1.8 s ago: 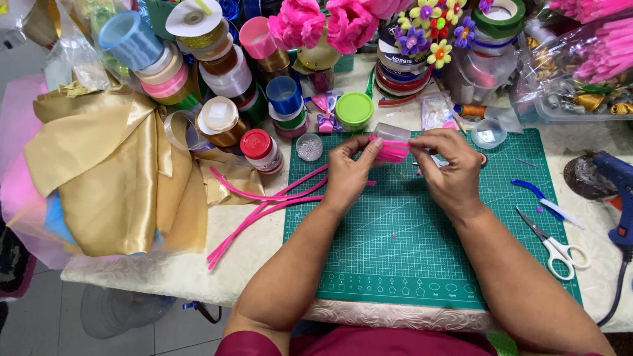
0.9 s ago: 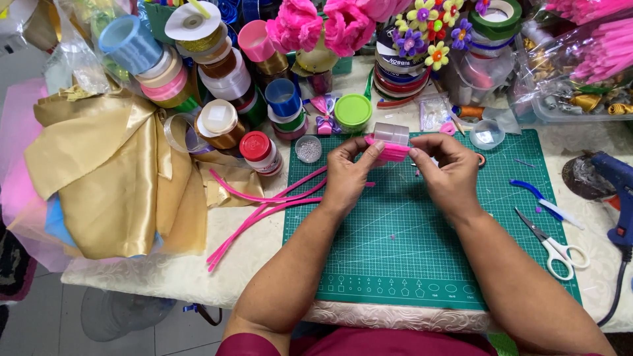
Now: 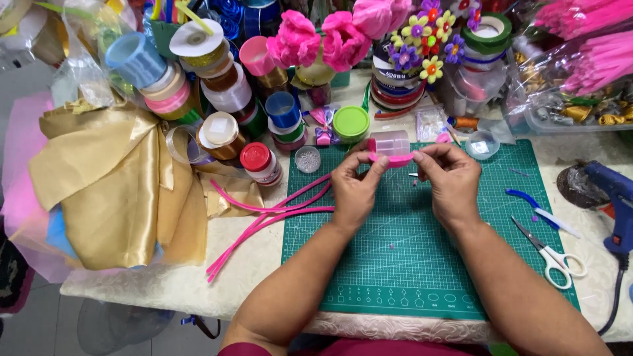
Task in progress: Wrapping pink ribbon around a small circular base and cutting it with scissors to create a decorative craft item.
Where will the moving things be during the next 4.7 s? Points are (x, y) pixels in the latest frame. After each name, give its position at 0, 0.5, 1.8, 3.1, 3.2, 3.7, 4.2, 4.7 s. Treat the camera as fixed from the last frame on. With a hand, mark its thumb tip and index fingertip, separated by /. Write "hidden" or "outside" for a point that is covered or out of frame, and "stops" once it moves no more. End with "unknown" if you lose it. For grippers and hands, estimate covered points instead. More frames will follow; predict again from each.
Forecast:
clear plastic cup with pink pipe cleaner strips: (391, 147) (391, 148) (399, 150) (393, 150) (394, 150) (391, 149) (338, 126) (369, 143)
short pink pipe cleaner piece: hidden hidden hidden hidden hidden hidden (347, 198) (401, 146)
left hand: (385, 159)/(382, 161) (393, 163)/(385, 163) (381, 154)/(376, 149) (379, 158)/(380, 159) (384, 159)/(384, 160) (383, 158)/(381, 154) (325, 134)/(327, 134) (361, 145)/(360, 145)
right hand: (414, 152)/(420, 150) (413, 156)/(413, 149) (409, 157)/(408, 163) (402, 157)/(400, 158) (405, 157)/(402, 159) (401, 160)/(401, 156) (362, 199)/(362, 195) (412, 157)/(412, 149)

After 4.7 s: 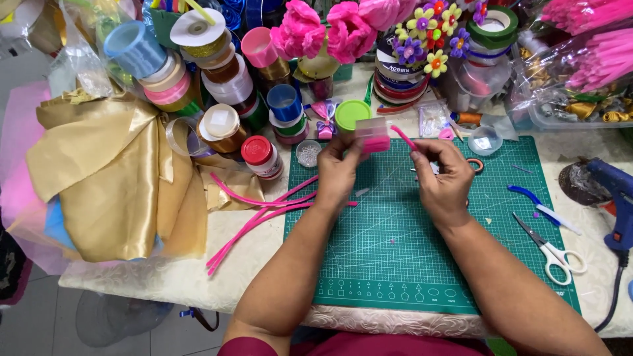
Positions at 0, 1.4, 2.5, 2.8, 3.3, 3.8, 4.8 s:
clear plastic cup with pink pipe cleaner strips: (372, 135) (390, 146) stops
short pink pipe cleaner piece: (405, 138) (395, 155) (386, 156) stops
left hand: (364, 137)/(362, 137) (385, 152)/(384, 151) (394, 164)/(388, 154) (395, 166)/(387, 156) (394, 160)/(390, 154) stops
right hand: (415, 150)/(415, 142) (411, 155)/(409, 151) (404, 158)/(404, 154) (405, 163)/(405, 159) (406, 166)/(404, 163) (408, 161)/(407, 157) (407, 158)/(405, 156)

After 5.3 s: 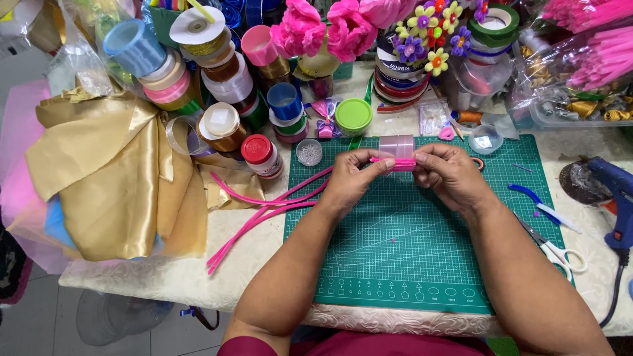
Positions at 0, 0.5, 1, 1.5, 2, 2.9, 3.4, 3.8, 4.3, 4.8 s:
clear plastic cup with pink pipe cleaner strips: (397, 151) (394, 142) (397, 145) (401, 143) (402, 141) (406, 143) (405, 145) (405, 145) (405, 140) (393, 147)
left hand: (396, 163)/(394, 156) (399, 158)/(396, 151) (395, 161)/(395, 153) (396, 157)/(388, 135) (381, 148)/(380, 140) (386, 154)/(380, 141) (382, 150)/(375, 142) (385, 149)/(383, 142) (386, 151)/(385, 146) (382, 151)/(382, 150)
right hand: (416, 156)/(412, 157) (414, 144)/(417, 140) (411, 156)/(407, 154) (408, 155)/(409, 156) (408, 154)/(410, 160) (404, 158)/(409, 166) (401, 163)/(406, 172) (404, 161)/(408, 170) (411, 154)/(412, 159) (404, 154)/(404, 157)

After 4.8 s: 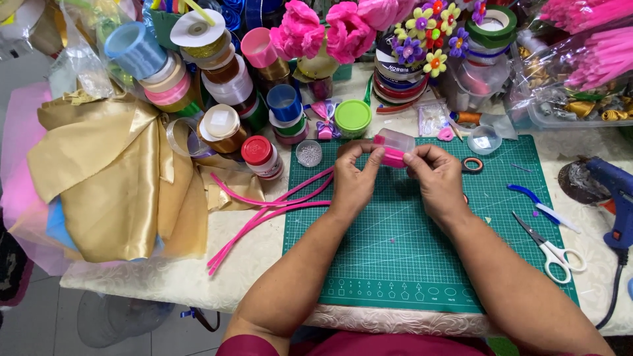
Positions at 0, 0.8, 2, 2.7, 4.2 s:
clear plastic cup with pink pipe cleaner strips: (394, 147) (380, 158) (400, 150) (402, 157) (393, 151)
left hand: (383, 151)/(382, 150) (405, 169)/(377, 134) (410, 177)/(390, 129) (402, 168)/(391, 138) (333, 201)/(332, 191)
right hand: (404, 154)/(404, 157) (408, 161)/(402, 157) (424, 136)/(411, 150) (413, 147)/(406, 136) (354, 195)/(354, 195)

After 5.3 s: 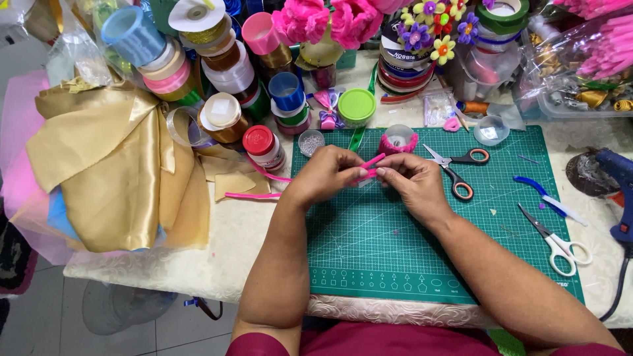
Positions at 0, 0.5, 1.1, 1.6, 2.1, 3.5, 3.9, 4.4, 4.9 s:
bunch of long pink pipe cleaners: (364, 172) (345, 181) (322, 203) (323, 202) (392, 179) (349, 247) (390, 246) (424, 158) (424, 171)
single long pink pipe cleaner: (279, 179) (279, 203) stops
left hand: (367, 174)/(370, 172) (345, 141)/(348, 137) (395, 149)/(398, 173) (397, 156)/(405, 165) (413, 180)/(400, 142) (313, 118)/(330, 130) (394, 114)/(393, 138) (427, 109)/(423, 120) (422, 128)/(410, 135)
right hand: (375, 170)/(375, 163) (413, 154)/(416, 139) (408, 144)/(413, 134) (401, 147)/(407, 139) (422, 155)/(420, 152) (379, 353)/outside (446, 190)/(448, 194) (432, 116)/(432, 79) (426, 121)/(416, 102)

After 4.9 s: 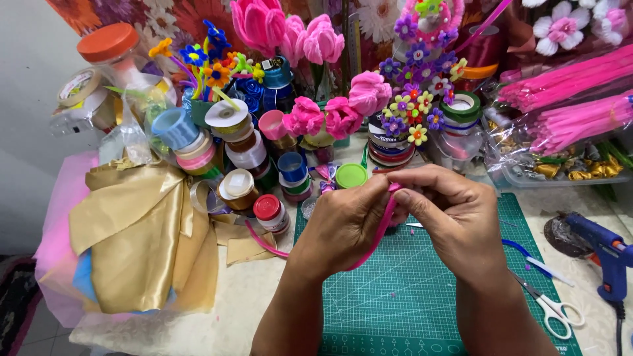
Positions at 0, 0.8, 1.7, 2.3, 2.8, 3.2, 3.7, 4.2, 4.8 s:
bunch of long pink pipe cleaners: (382, 229) (385, 157) (296, 169) (394, 200) (354, 210) (360, 201) (352, 205) (362, 209) (376, 215)
black and orange scissors: (427, 229) (427, 229) (427, 229) (427, 229) (427, 229) (437, 235) (407, 220) (392, 243) (402, 236)
left hand: (391, 198)/(385, 203) (395, 204)/(428, 174) (245, 152)/(307, 168) (367, 191)/(394, 226) (321, 217)/(357, 234) (340, 185)/(367, 212) (330, 199)/(369, 215) (338, 203)/(375, 222) (356, 204)/(386, 231)
right hand: (396, 193)/(388, 179) (415, 204)/(405, 189) (318, 239)/(328, 240) (404, 197)/(408, 176) (454, 241)/(461, 214) (458, 247)/(469, 236) (437, 235)/(420, 238) (399, 283)/(387, 277) (406, 275)/(396, 271)

